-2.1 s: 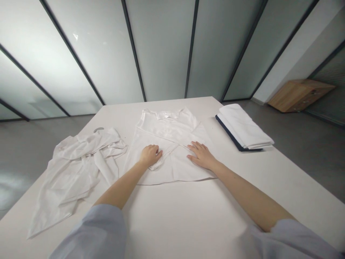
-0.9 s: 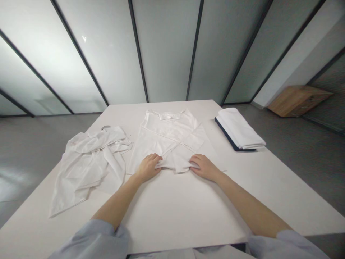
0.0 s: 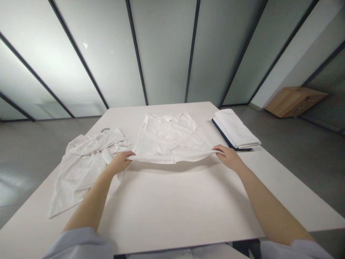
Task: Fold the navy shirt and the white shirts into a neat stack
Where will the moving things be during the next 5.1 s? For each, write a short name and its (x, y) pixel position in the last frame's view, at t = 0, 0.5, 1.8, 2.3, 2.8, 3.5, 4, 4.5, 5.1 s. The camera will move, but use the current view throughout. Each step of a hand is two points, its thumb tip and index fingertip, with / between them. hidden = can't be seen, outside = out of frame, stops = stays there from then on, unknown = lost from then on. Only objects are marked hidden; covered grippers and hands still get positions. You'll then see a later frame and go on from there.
white shirt: (172, 140) (174, 150) (174, 147) (174, 147) (169, 145) (176, 153) stops
left hand: (129, 161)/(136, 158) (123, 142)/(122, 143) (159, 146)/(154, 139) (166, 151)/(163, 142) (174, 149)/(166, 148) (162, 144)/(158, 142) (160, 142)/(156, 138) (155, 139)/(154, 134) (160, 147)/(159, 139)
right hand: (218, 154)/(211, 151) (233, 132)/(233, 135) (186, 146)/(188, 140) (187, 145)/(188, 140) (189, 142)/(188, 140) (192, 141)/(193, 142) (192, 139)/(190, 139) (194, 140)/(190, 137) (192, 146)/(188, 138)

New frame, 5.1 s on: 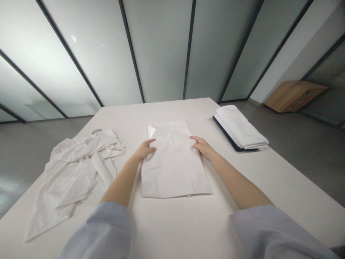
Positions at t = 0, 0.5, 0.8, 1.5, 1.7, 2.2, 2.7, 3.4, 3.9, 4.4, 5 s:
white shirt: (174, 156) (174, 154) (176, 151) (171, 143) (170, 142) (170, 141) (173, 142) (172, 144) (172, 146) stops
left hand: (157, 150)/(156, 140) (151, 141)/(151, 138) (152, 131)/(148, 134) (150, 159)/(157, 151) (153, 159)/(158, 150) (152, 150)/(151, 148) (152, 155)/(152, 141) (149, 144)/(150, 149) (147, 146)/(145, 141) (153, 149)/(153, 143) (150, 145)/(148, 139)
right hand: (193, 147)/(188, 138) (196, 139)/(195, 138) (197, 122)/(200, 123) (197, 157)/(188, 150) (194, 156)/(187, 147) (192, 153)/(188, 145) (195, 148)/(193, 146) (195, 142)/(193, 144) (193, 143)/(195, 138) (191, 147)/(187, 142) (186, 142)/(183, 134)

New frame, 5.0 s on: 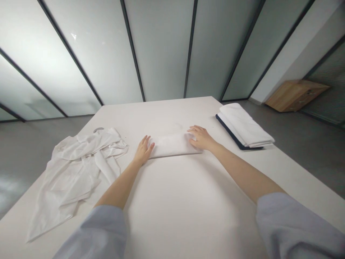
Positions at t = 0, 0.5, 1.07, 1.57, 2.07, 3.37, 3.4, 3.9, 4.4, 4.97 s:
white shirt: (172, 145) (172, 149) (186, 146) (234, 129) (238, 121) (246, 121) stops
white shirt: (78, 170) (78, 170) (78, 170) (78, 170) (78, 170) (78, 170) (78, 170) (71, 174) (109, 165) (174, 153)
left hand: (153, 143)/(151, 137) (142, 139)/(142, 135) (141, 139)/(145, 138) (142, 139)/(146, 140) (142, 139)/(145, 140) (154, 149)/(153, 143) (154, 149)/(153, 143) (124, 141)/(114, 137) (148, 145)/(139, 137) (174, 147)/(168, 137)
right hand: (190, 140)/(186, 133) (178, 149)/(176, 147) (191, 145)/(190, 144) (240, 119)/(243, 124) (243, 118)/(250, 118) (193, 146)/(191, 141) (193, 146)/(191, 141) (193, 146)/(192, 141) (192, 146)/(191, 141) (194, 143)/(195, 142)

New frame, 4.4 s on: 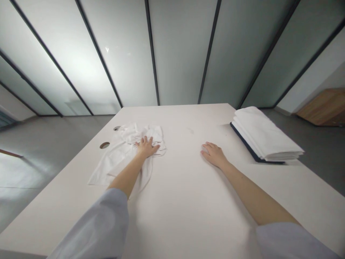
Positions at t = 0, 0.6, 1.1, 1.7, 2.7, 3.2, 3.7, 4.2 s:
white shirt: (127, 155) (182, 152) (173, 150) (174, 159) (180, 164) (185, 161) (180, 160) (177, 160)
left hand: (158, 145)/(151, 138) (184, 151)/(178, 140) (158, 144)/(152, 141) (162, 150)/(167, 141) (168, 143)/(172, 133) (149, 129)/(153, 132) (151, 137)/(149, 131) (167, 147)/(163, 143)
right hand: (202, 151)/(201, 146) (204, 149)/(206, 148) (229, 137)/(230, 137) (196, 159)/(197, 148) (195, 157)/(194, 149) (210, 144)/(208, 150) (235, 138)/(240, 133) (199, 151)/(198, 145)

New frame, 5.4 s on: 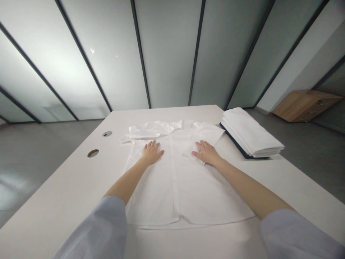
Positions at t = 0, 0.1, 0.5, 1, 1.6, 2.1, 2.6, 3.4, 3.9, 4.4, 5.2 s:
white shirt: (174, 167) (174, 168) (175, 176) (176, 176) (174, 184) (174, 179) (173, 177) (174, 171) (174, 170) (174, 171) (175, 173)
left hand: (162, 150)/(159, 144) (162, 151)/(159, 145) (153, 144)/(153, 142) (142, 136)/(135, 127) (155, 148)/(152, 134) (158, 133)/(156, 125) (166, 152)/(160, 145) (164, 149)/(158, 143) (162, 149)/(158, 143) unknown
right hand: (194, 151)/(196, 143) (194, 152)/(195, 146) (203, 143)/(203, 147) (216, 134)/(215, 128) (190, 148)/(191, 143) (178, 130)/(178, 123) (185, 157)/(187, 150) (188, 141)/(190, 140) (231, 128)/(231, 123) (237, 119)/(239, 122) (200, 148)/(198, 150)

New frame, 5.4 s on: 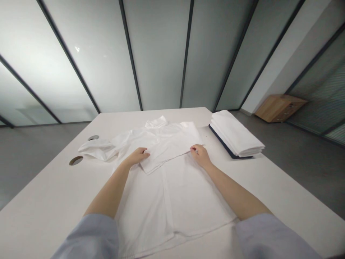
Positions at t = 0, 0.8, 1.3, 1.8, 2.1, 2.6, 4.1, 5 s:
left hand: (152, 153)/(150, 153) (121, 169)/(127, 156) (124, 177)/(130, 171) (150, 161)/(148, 151) (158, 162)/(155, 152) (157, 162)/(155, 153) unknown
right hand: (192, 149)/(189, 151) (192, 151)/(190, 143) (196, 140)/(194, 141) (188, 146)/(186, 142) (182, 154)/(181, 148) (183, 155)/(181, 149) (184, 153)/(181, 148) (182, 149)/(181, 147)

